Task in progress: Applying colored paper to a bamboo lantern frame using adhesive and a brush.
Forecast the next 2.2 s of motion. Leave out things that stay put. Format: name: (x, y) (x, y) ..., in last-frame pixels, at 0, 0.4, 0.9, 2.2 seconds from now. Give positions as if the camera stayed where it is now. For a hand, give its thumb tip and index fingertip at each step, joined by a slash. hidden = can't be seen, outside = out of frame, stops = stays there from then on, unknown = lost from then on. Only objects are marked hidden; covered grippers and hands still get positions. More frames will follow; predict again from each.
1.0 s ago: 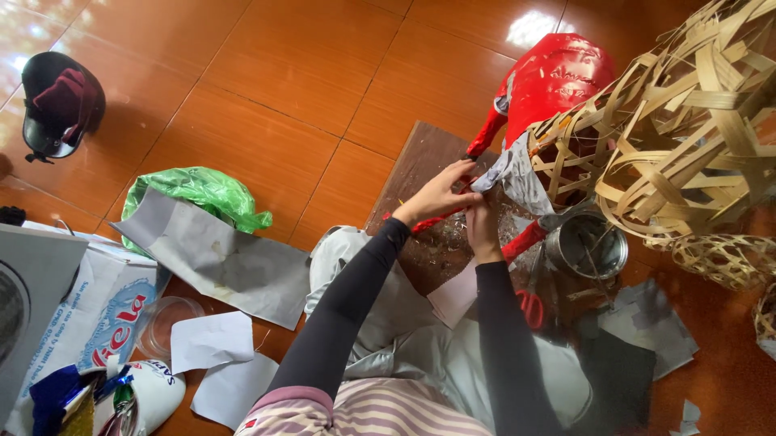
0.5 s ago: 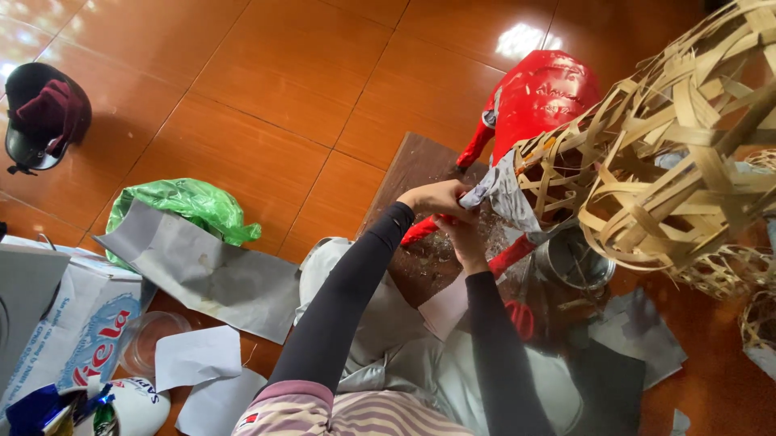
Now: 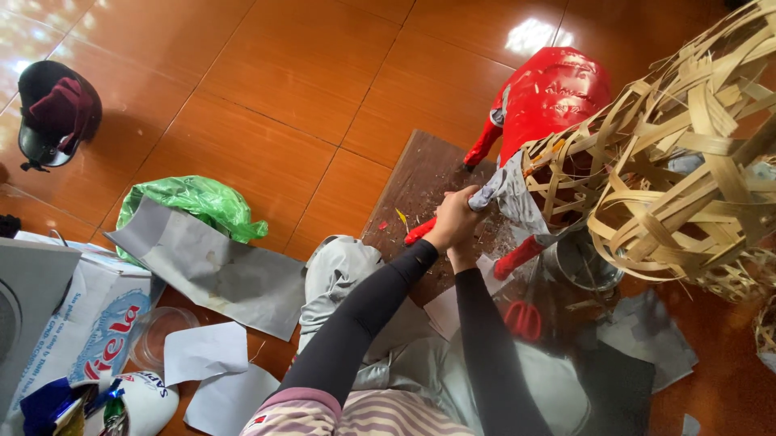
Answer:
pale pink paper strip: (451, 305) (451, 305) (466, 281) (441, 266)
thin wooden-handled glue brush: (587, 270) (587, 270) (587, 270) (556, 284)
left hand: (493, 209)/(486, 198) (483, 203)/(471, 200) (420, 246)/(408, 233) (423, 291)/(428, 289)
right hand: (437, 206)/(444, 191) (432, 200)/(442, 187) (435, 285)/(445, 281) (550, 307)/(556, 299)

